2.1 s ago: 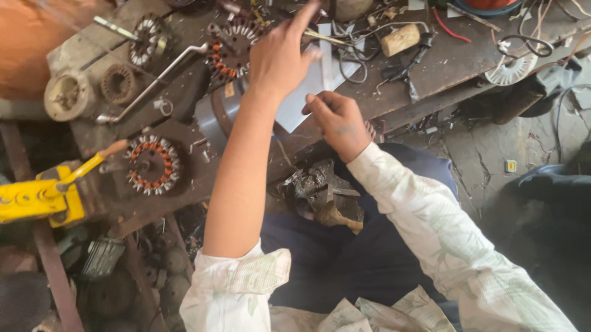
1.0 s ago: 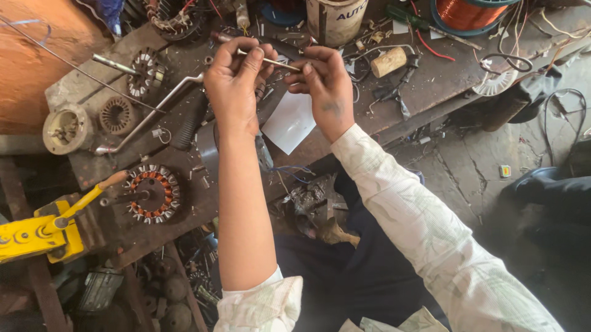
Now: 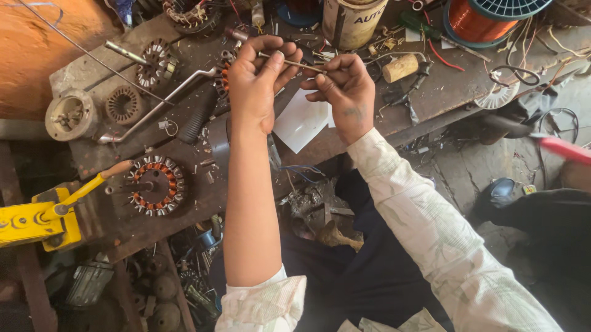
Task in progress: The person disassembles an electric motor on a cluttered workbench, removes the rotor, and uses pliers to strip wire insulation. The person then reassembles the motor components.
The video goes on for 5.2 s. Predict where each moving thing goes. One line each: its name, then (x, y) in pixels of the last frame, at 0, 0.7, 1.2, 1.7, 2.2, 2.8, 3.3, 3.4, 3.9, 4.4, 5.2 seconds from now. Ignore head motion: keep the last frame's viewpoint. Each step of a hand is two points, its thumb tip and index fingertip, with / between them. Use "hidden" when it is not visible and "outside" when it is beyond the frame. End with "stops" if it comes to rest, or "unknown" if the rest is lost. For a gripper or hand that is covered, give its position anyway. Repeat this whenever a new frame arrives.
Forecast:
copper-wound stator with blue and white leads: (236, 137) (236, 137) (236, 137) (236, 137) (247, 154) (241, 155) (240, 145) (245, 138) (244, 138) (259, 141) (251, 145)
grey vented motor end cover: (273, 152) (273, 152) (273, 152) (273, 152) (260, 147) (257, 145) (261, 132) (267, 126) (268, 123) (277, 159) (276, 157)
rotor with shaft and grey end cap: (219, 141) (219, 141) (219, 141) (219, 141) (237, 167) (221, 181) (202, 176) (202, 174) (200, 170) (201, 172) (196, 174)
long thin motor bolt: (295, 64) (295, 66) (296, 73) (309, 79) (294, 98) stops
long thin motor bolt: hidden (318, 59) (312, 67) (306, 74) (295, 82) stops
left hand: (280, 54)/(279, 42) (281, 65)/(279, 50) (287, 68)/(285, 44) (192, 135)/(187, 129) (229, 182)/(222, 172) (208, 196)/(206, 191) (199, 197)/(185, 194) (201, 196)/(175, 198) (199, 194)/(174, 201) (204, 198)/(181, 196) (214, 192)/(174, 195)
right hand: (321, 74)/(331, 66) (345, 60)/(328, 98) (324, 74)/(322, 78) (322, 81)/(326, 76) (264, 198)/(223, 148) (263, 193)/(224, 140) (252, 159)/(248, 112) (257, 152)/(255, 105) (259, 150)/(262, 101) (286, 138)/(283, 115) (292, 146)/(292, 119)

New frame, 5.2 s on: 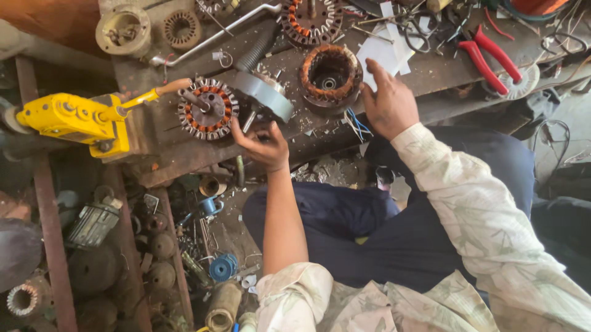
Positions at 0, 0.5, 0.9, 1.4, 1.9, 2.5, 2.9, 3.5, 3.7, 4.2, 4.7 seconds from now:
copper-wound stator with blue and white leads: (331, 76) (331, 76) (331, 76) (331, 76) (318, 78) (321, 84) (315, 80) (311, 98) (299, 110) (299, 112) (323, 123)
grey vented motor end cover: (330, 105) (330, 105) (330, 105) (330, 105) (343, 80) (345, 87) (342, 77) (340, 85) (348, 77) (402, 21) (385, 55)
left hand: (272, 121)/(231, 118) (301, 162)/(264, 158) (338, 181)/(320, 167) (360, 116)/(345, 99) (351, 107)/(332, 89) (353, 111)/(332, 95) (350, 103)/(329, 96) (338, 133)/(311, 108) (318, 146)/(289, 115) (273, 154)/(288, 122) (288, 154)/(309, 133)
right hand: (363, 83)/(370, 56) outside (433, 5)/(386, 32) outside outside (386, 45)/(381, 36) (368, 48)/(379, 14) (354, 99)/(331, 53) (369, 92)/(342, 45) (386, 62)/outside (360, 87)/(372, 44)

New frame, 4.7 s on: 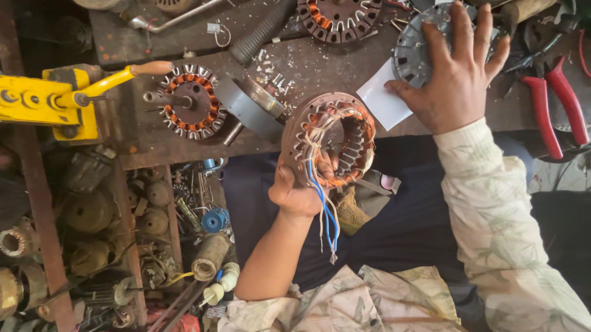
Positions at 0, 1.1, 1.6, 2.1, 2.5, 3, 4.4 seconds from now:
copper-wound stator with blue and white leads: (331, 140) (342, 138) (354, 127) (365, 114) (363, 128) stops
left hand: (278, 172)/(311, 144) (355, 180)/(335, 125) (352, 169)/(333, 119) (348, 149)/(316, 98) (325, 147)/(310, 120) (327, 146)/(318, 131) (328, 144)/(308, 124)
right hand: (394, 85)/(427, 29) (384, 81)/(340, 95) (401, 77)/(358, 86) (430, 77)/(389, 77) (418, 82)/(373, 85) (397, 88)/(363, 90) (415, 78)/(373, 74)

